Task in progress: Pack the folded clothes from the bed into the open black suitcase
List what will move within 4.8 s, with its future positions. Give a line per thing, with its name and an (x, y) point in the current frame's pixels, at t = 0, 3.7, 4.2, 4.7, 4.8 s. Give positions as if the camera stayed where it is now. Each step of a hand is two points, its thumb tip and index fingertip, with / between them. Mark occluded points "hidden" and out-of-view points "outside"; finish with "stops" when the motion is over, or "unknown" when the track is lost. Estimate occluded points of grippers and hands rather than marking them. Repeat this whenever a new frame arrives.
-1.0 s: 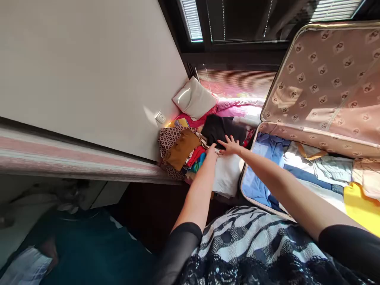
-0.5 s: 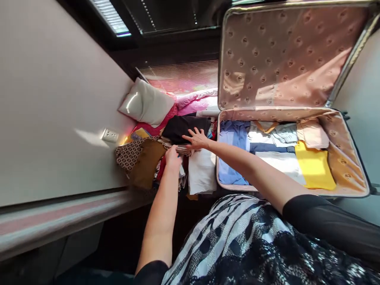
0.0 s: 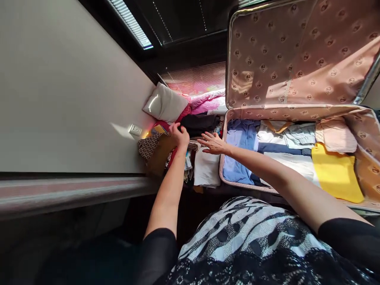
white and navy folded clothes: (288, 165) (278, 152) (192, 148) stops
left hand: (185, 128)/(182, 123) (269, 155)/(263, 151) (198, 152)/(194, 152) (189, 167)/(184, 166) (193, 169)/(186, 167)
right hand: (203, 152)/(197, 141) (308, 171)/(314, 170) (298, 166)/(302, 165) (320, 171)/(328, 170) (330, 174)/(339, 174)

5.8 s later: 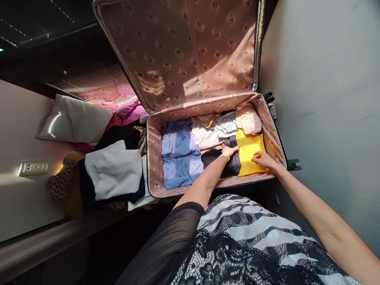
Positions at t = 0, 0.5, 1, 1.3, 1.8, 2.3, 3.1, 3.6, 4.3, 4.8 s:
yellow garment on dark folded clothes: (250, 153) (252, 153) (256, 153) (220, 146) (85, 172) (91, 173) stops
peach folded garment: (248, 120) (248, 120) (248, 120) (248, 120) (248, 120) (248, 120) (245, 121) (214, 136) (155, 169) (154, 173)
right hand: (251, 160)/(252, 157) (252, 155)/(255, 152) (266, 133)/(267, 131) (254, 135)/(259, 131) (217, 139)/(222, 135) (240, 140)/(242, 137) (244, 118)/(254, 113) (212, 142)/(213, 134) (152, 194)/(160, 183) (206, 164)/(210, 162)

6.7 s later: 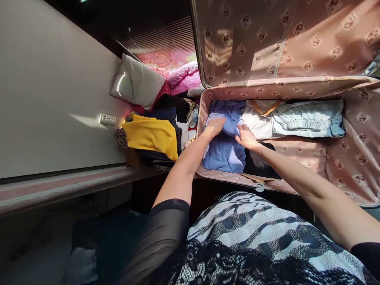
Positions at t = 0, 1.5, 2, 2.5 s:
blue folded sweatshirt: (226, 133) (227, 141) (227, 140) (243, 125)
right hand: (236, 136)/(234, 126) (227, 166)/(224, 159) (219, 160)/(224, 148) (248, 121)/(248, 125)

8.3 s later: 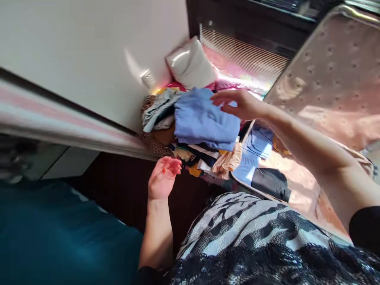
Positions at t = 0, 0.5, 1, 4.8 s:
black folded garment: (271, 184) (271, 184) (279, 185) (159, 114)
blue folded shorts: (254, 153) (254, 153) (254, 153) (290, 164)
left hand: (166, 165)/(165, 158) (263, 185)/(254, 178) (271, 193)/(258, 186) (260, 181)/(252, 180)

